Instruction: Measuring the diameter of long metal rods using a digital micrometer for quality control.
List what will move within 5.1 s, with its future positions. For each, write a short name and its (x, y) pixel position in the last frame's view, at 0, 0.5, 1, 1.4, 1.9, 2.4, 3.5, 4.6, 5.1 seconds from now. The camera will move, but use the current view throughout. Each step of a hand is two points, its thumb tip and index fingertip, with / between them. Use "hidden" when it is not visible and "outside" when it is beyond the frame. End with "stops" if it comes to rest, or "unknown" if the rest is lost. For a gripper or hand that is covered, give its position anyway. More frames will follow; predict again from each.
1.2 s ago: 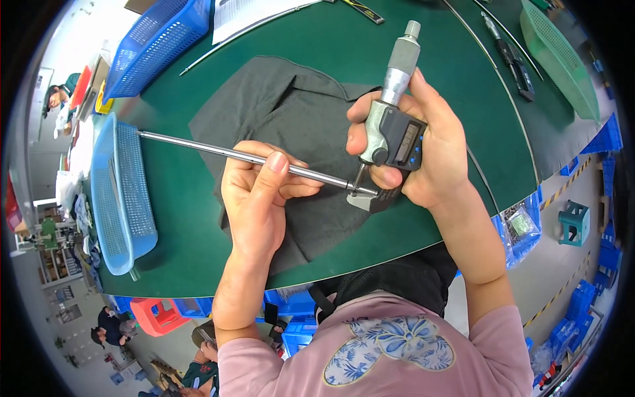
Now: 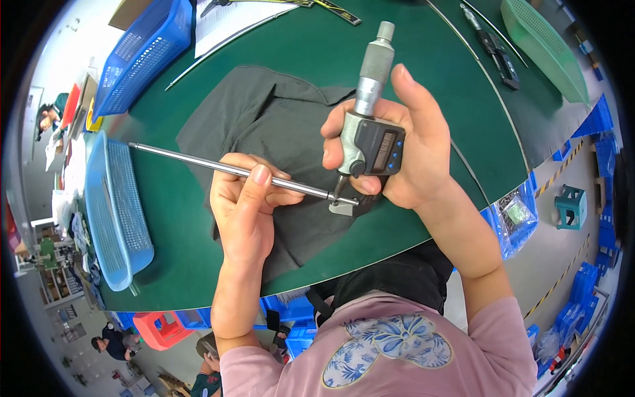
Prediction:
digital micrometer: (370, 129) (365, 131) (367, 131) (368, 131) (367, 137) (366, 135) (360, 133) (397, 120) (390, 119)
long steel rod: (244, 174) (243, 175) (242, 177) (243, 175) (245, 177) (245, 176) (244, 178) (146, 43) hidden
long steel rod: (228, 40) (228, 40) (228, 40) (228, 40) (228, 40) (228, 40) (228, 40) (228, 40) (228, 57)
left hand: (259, 168)/(262, 168) (252, 169)/(257, 171) (249, 170)/(256, 171) (255, 169)/(260, 171) (258, 171)/(261, 173) (255, 171)/(260, 173) (248, 172)/(252, 174) (116, 77)/(118, 75) (198, 83)/(201, 77)
right hand: (395, 65)/(337, 126) (391, 67)/(326, 128) (392, 73)/(330, 123) (391, 71)/(331, 127) (392, 74)/(330, 132) (390, 71)/(332, 133) (380, 71)/(324, 129) (434, 85)/(375, 106) (415, 83)/(363, 97)

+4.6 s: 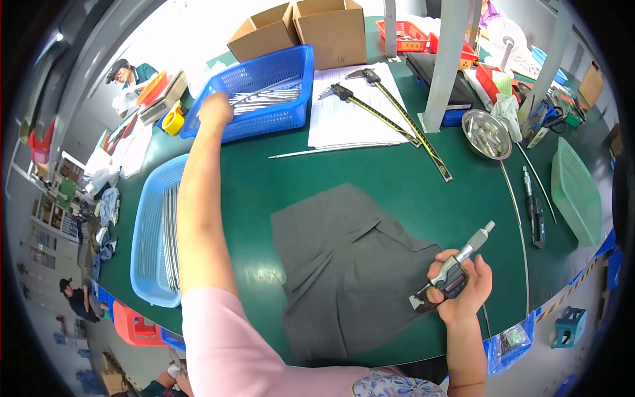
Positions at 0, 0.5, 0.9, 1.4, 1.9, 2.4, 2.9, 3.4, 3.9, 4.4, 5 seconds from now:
digital micrometer: (452, 272) (449, 271) (432, 267) (440, 268) (434, 275) (433, 277) (435, 279) stops
long steel rod: (332, 149) (336, 154) (293, 198) (337, 282) (352, 292) (353, 295) (354, 295) (363, 302) (363, 299) (364, 302) (366, 304)
left hand: (222, 105)/(224, 102) (298, 161)/(302, 156) (280, 206)/(284, 198) (355, 281)/(355, 270) (370, 302)/(369, 291) (372, 305)/(371, 294) (373, 306)/(370, 295) (372, 309)/(370, 298) (372, 308)/(363, 296) stops
right hand: (485, 253)/(442, 258) (474, 251)/(437, 250) (464, 248)/(419, 252) (470, 240)/(425, 254) (460, 244)/(417, 265) (459, 244)/(417, 266) (464, 244)/(416, 269) (466, 244)/(418, 272) (463, 246)/(415, 271) stops

